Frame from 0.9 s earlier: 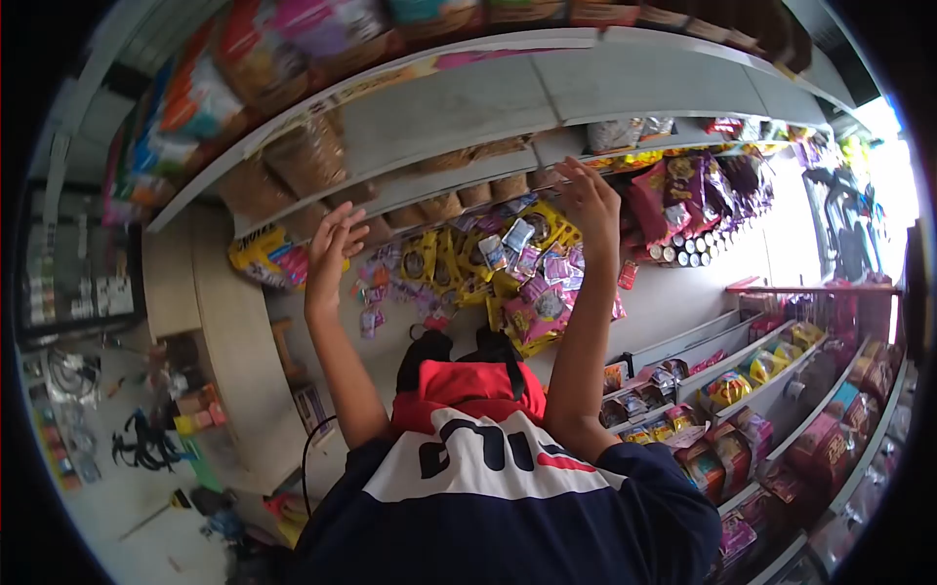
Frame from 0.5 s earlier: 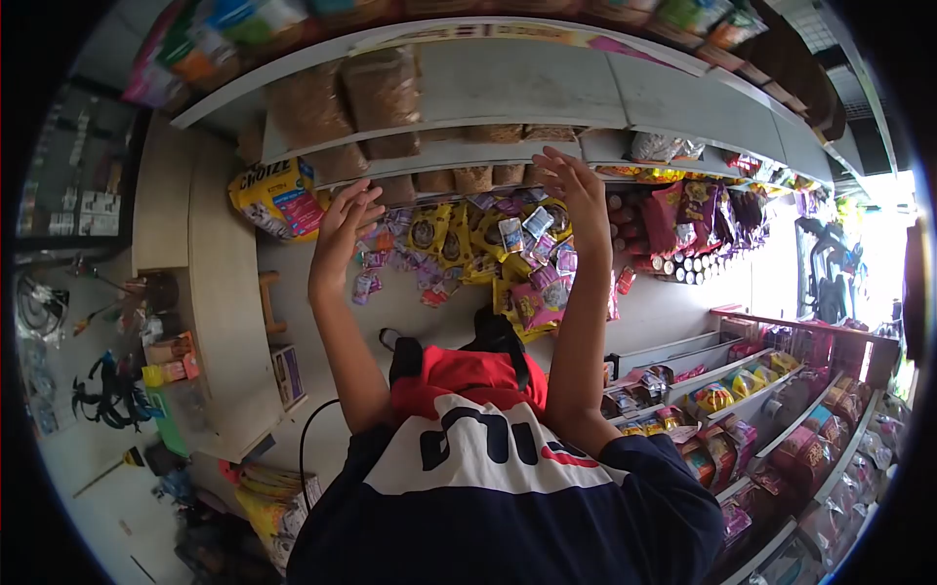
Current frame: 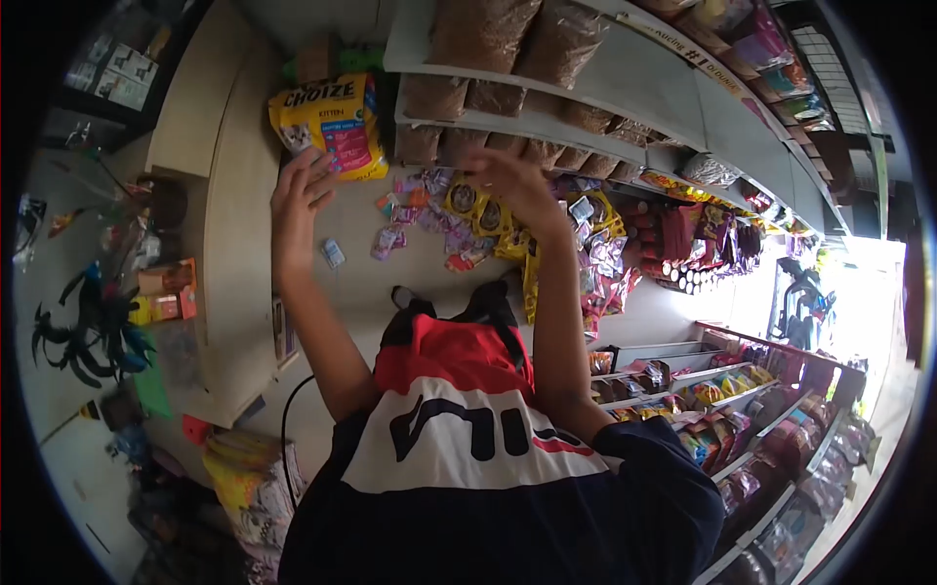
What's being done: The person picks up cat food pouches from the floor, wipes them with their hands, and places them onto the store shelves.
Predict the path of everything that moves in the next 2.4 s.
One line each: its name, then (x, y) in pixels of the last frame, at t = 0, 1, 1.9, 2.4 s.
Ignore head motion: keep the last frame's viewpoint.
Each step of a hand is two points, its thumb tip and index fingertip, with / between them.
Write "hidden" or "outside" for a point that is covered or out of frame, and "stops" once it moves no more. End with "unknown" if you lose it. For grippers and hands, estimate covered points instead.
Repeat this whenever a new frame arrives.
left hand: (306, 165)/(316, 151) (407, 208)/(404, 213) (460, 229)/(447, 240) (468, 237)/(458, 245)
right hand: (485, 167)/(473, 152) (519, 242)/(508, 239) (486, 234)/(469, 247) (480, 238)/(480, 251)

